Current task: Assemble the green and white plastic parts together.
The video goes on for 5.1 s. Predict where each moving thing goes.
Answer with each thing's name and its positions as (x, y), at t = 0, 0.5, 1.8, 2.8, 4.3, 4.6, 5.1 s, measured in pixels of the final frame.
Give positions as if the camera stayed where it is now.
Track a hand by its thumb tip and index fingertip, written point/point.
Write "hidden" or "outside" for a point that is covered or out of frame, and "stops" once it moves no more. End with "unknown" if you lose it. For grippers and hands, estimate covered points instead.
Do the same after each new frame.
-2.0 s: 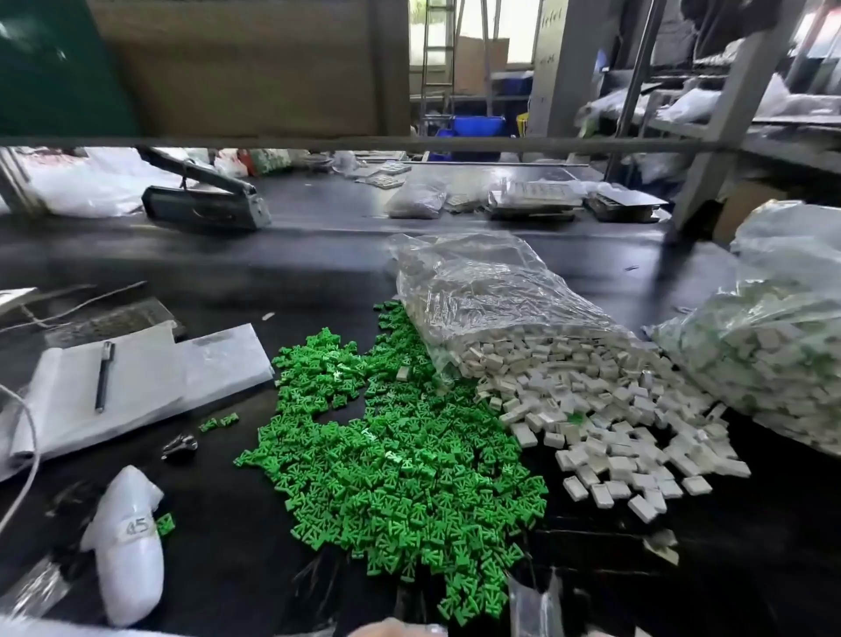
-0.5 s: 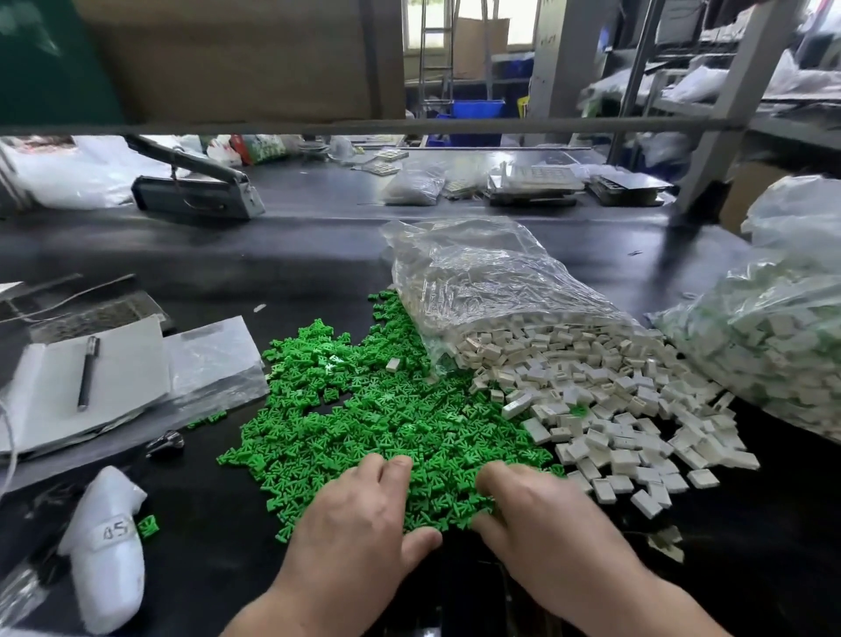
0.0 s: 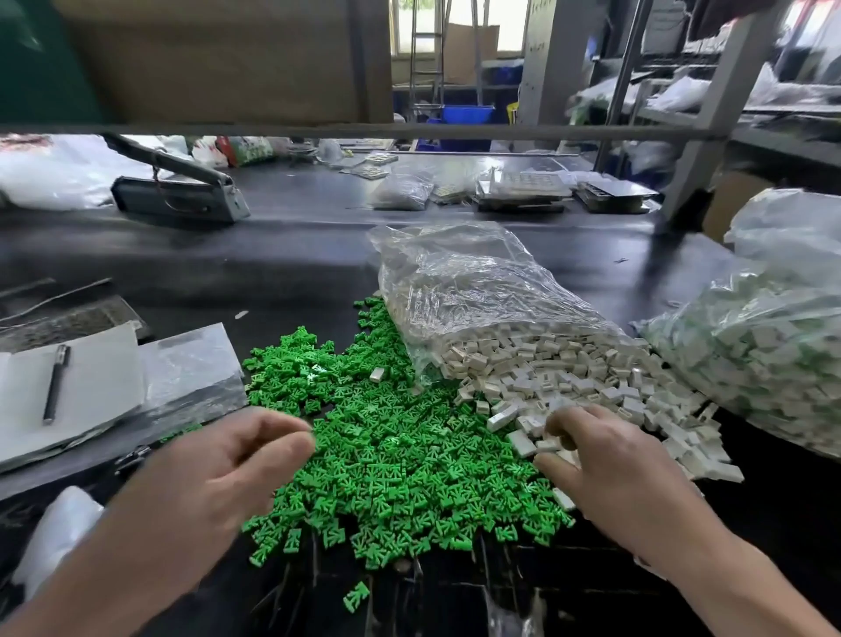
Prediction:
green plastic clip: hidden hidden (444, 406) (448, 403) (456, 428) (449, 431) (436, 437)
white plastic housing: hidden hidden (486, 413) (475, 407) (468, 427) (467, 426) (448, 434)
left hand: (288, 430)/(306, 412) (339, 377)/(345, 392) (430, 411)/(444, 392) (446, 415)/(451, 400) (451, 432)/(455, 427) (462, 433)/(456, 429) (415, 382)/(475, 447)
right hand: (530, 448)/(537, 420) (509, 407)/(517, 371) (485, 410)/(479, 401) (464, 407)/(472, 407) (460, 430)/(460, 452) (459, 431)/(455, 451) (405, 465)/(405, 485)

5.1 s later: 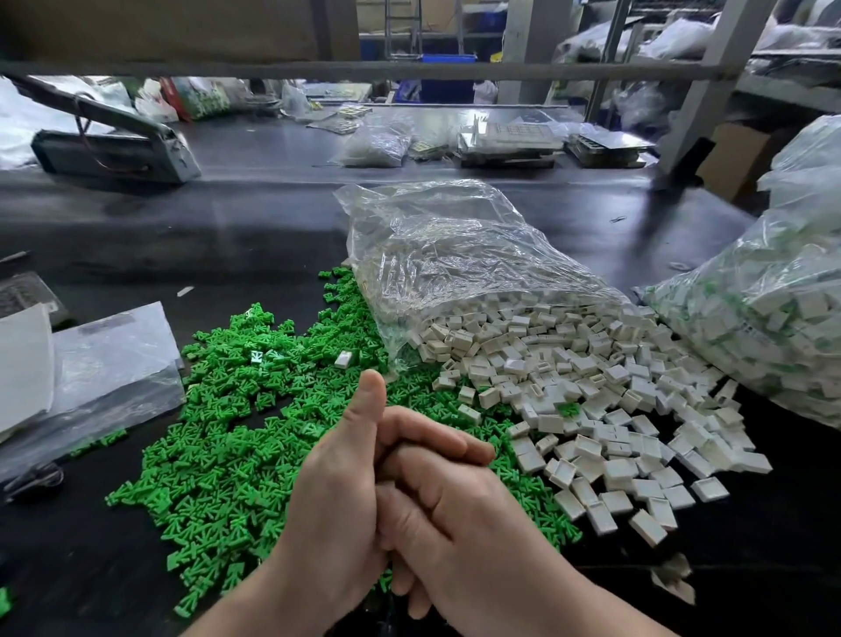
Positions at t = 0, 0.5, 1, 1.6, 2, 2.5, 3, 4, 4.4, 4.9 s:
green plastic clip: (408, 453) (388, 465) (457, 421) hidden hidden hidden hidden hidden hidden hidden
white plastic housing: (425, 447) (396, 463) (472, 422) (495, 430) (510, 435) (527, 441) hidden hidden hidden hidden
green plastic clip: hidden hidden hidden hidden hidden (428, 401) (437, 410) (423, 436) (424, 432) (425, 428)
white plastic housing: hidden hidden hidden hidden (527, 386) (482, 395) (460, 410) (431, 436) (432, 433) (433, 428)
left hand: (379, 382)/(461, 459) (379, 369)/(463, 409) (448, 435)/(453, 412) (430, 461)/(409, 445) (415, 431)/(419, 395) (412, 411)/(427, 389) (427, 422)/(436, 405) (430, 428)/(451, 421) (438, 418)/(456, 413) (363, 379)/(459, 458)
right hand: (370, 488)/(370, 514) (393, 453)/(399, 490) (460, 427)/(460, 434) (495, 412)/(495, 385) (515, 384)/(500, 366) (483, 412)/(464, 380) (453, 421)/(439, 412) (438, 440)/(402, 423) (431, 427)/(402, 445) (371, 499)/(355, 513)

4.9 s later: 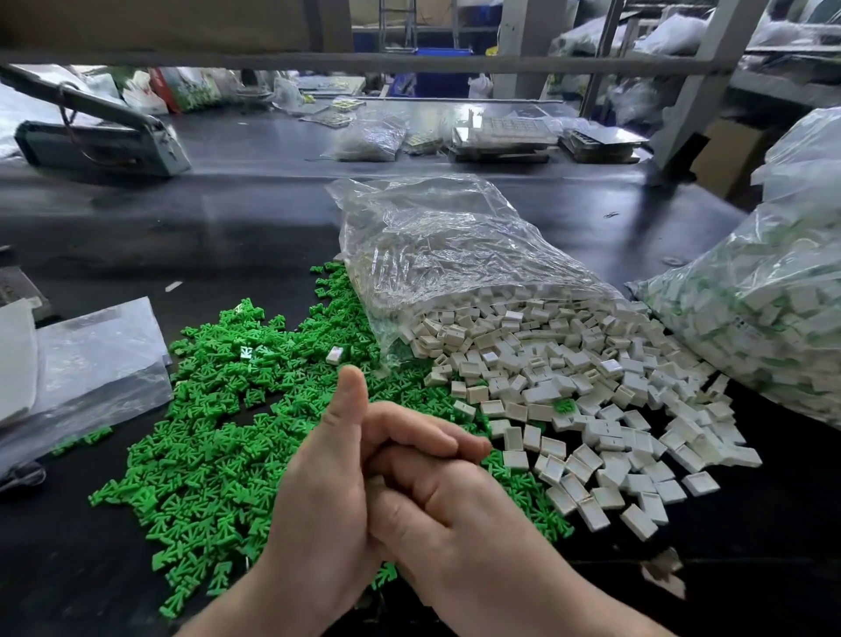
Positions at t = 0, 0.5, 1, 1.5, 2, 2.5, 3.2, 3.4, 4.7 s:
green plastic clip: (415, 424) (416, 419) (503, 421) hidden hidden hidden hidden hidden hidden
white plastic housing: (424, 424) (426, 420) (506, 413) hidden hidden hidden hidden hidden hidden
green plastic clip: hidden hidden hidden hidden hidden (435, 403) (429, 406) (427, 411) (422, 438)
white plastic housing: hidden hidden hidden hidden (473, 404) (459, 394) (452, 415) (445, 420) (431, 439)
left hand: (351, 375)/(450, 454) (398, 384)/(438, 387) (435, 412)/(426, 387) (424, 462)/(407, 446) (410, 427)/(414, 398) (426, 417)/(440, 398) (415, 415)/(431, 392) (413, 415)/(431, 396) (435, 426)/(457, 420)
right hand: (361, 497)/(344, 511) (417, 423)/(422, 445) (495, 393)/(500, 391) (463, 398)/(448, 369) (478, 384)/(469, 393) (462, 408)/(461, 405) (444, 418)/(428, 395) (438, 426)/(417, 408) (431, 440)/(438, 465)

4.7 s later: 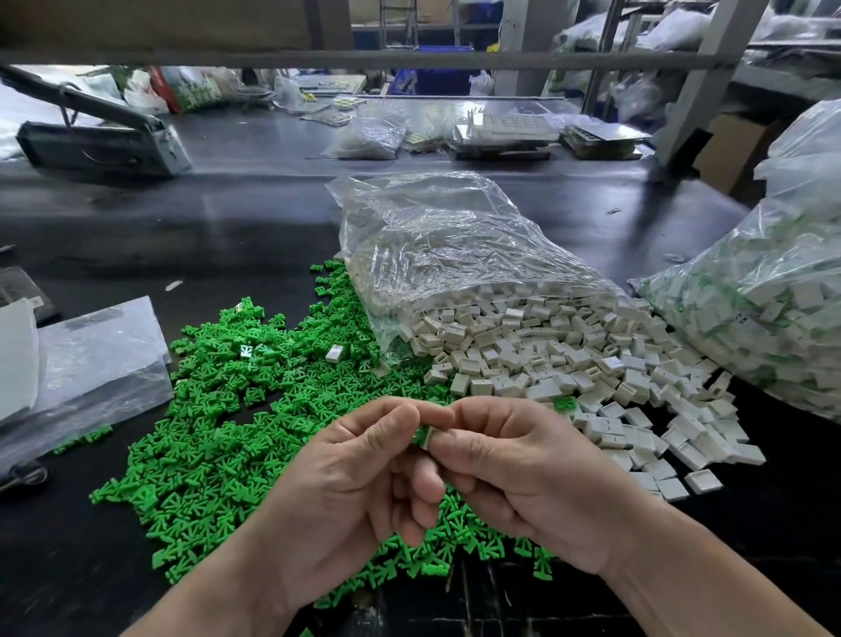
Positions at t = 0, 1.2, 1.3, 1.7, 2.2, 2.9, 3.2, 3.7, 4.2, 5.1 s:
green plastic clip: (420, 436) (355, 488) (383, 478) (485, 440) (599, 398) hidden hidden hidden hidden hidden
white plastic housing: (430, 437) (367, 484) (393, 473) (491, 430) (599, 382) hidden hidden hidden hidden hidden
left hand: (433, 423)/(456, 418) (326, 355)/(436, 397) (365, 368)/(461, 449) (368, 367)/(464, 433) (412, 422)/(423, 399) (417, 469)/(404, 457) (424, 471)/(412, 457) (422, 462)/(416, 451) (421, 452)/(426, 426) (412, 414)/(424, 392)
right hand: (430, 438)/(437, 463) (364, 491)/(370, 521) (359, 504)/(337, 516) (365, 490)/(362, 519) (557, 326)/(561, 349) (494, 415)/(498, 412) (490, 409)/(493, 397) (491, 414)/(489, 417) (456, 406)/(461, 385) (446, 426)/(449, 406)

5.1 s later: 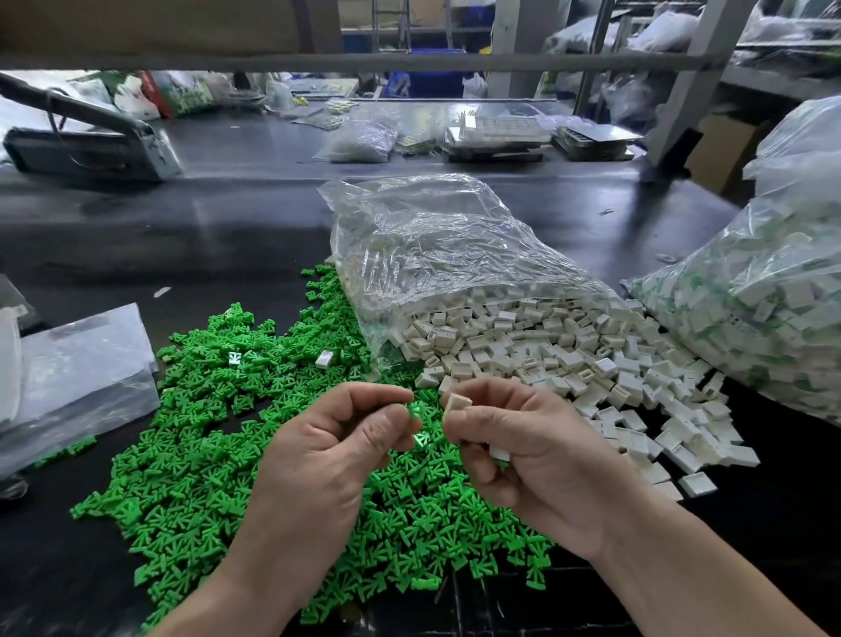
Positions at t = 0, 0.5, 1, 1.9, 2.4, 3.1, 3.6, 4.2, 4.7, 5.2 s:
green plastic clip: (411, 411) (400, 414) (404, 423) (412, 441) (391, 420) (409, 425) (422, 429) (569, 398) hidden hidden
white plastic housing: (457, 406) (440, 416) (423, 427) (420, 441) (403, 421) (419, 425) (431, 428) (579, 390) hidden hidden
white plastic housing: hidden hidden hidden hidden hidden hidden hidden (491, 432) (488, 425) (492, 385)
left hand: (399, 421)/(412, 398) (392, 404)/(395, 407) (412, 430)/(413, 425) (419, 446)/(447, 420) (376, 373)/(419, 385) (333, 372)/(441, 447) (435, 446)/(429, 420) (413, 425)/(399, 397) (406, 485)/(394, 463) (388, 430)/(395, 403)
right hand: (435, 433)/(439, 412) (428, 431)/(414, 424) (429, 429)/(435, 457) (424, 438)/(397, 451) (401, 421)/(406, 457) (342, 495)/(330, 522) (430, 429)/(441, 453) (540, 346)/(531, 356) (499, 408)/(477, 392) (495, 391)/(493, 404)

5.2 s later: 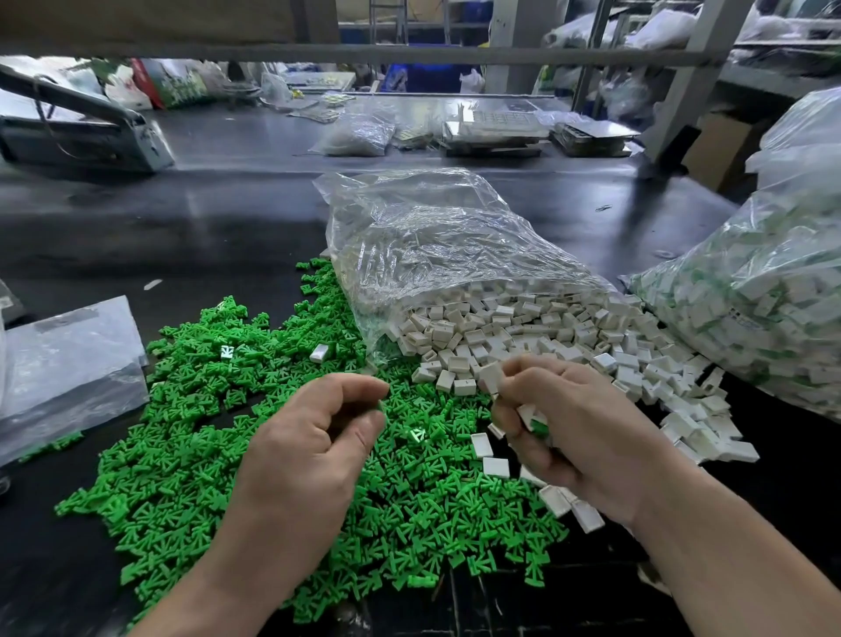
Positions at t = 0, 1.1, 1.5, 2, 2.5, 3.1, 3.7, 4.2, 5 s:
green plastic clip: hidden (407, 406) (421, 417) (414, 432) hidden hidden hidden (382, 440) hidden
white plastic housing: (491, 378) (431, 422) (432, 434) (424, 432) (420, 449) (415, 444) (402, 442) (392, 440) hidden
left hand: (384, 424)/(392, 396) (395, 417)/(411, 395) (418, 439)/(431, 419) (424, 431)/(442, 412) (418, 438)/(432, 434) (423, 435)/(430, 422) (334, 377)/(422, 466) (375, 386)/(430, 390) (405, 469)/(362, 425)
right hand: (493, 385)/(492, 398) (438, 435)/(423, 437) (435, 429)/(425, 442) (426, 426)/(438, 461) (417, 446)/(425, 471) (406, 419)/(415, 461) (340, 486)/(316, 488) (389, 434)/(394, 463) (498, 378)/(497, 384)

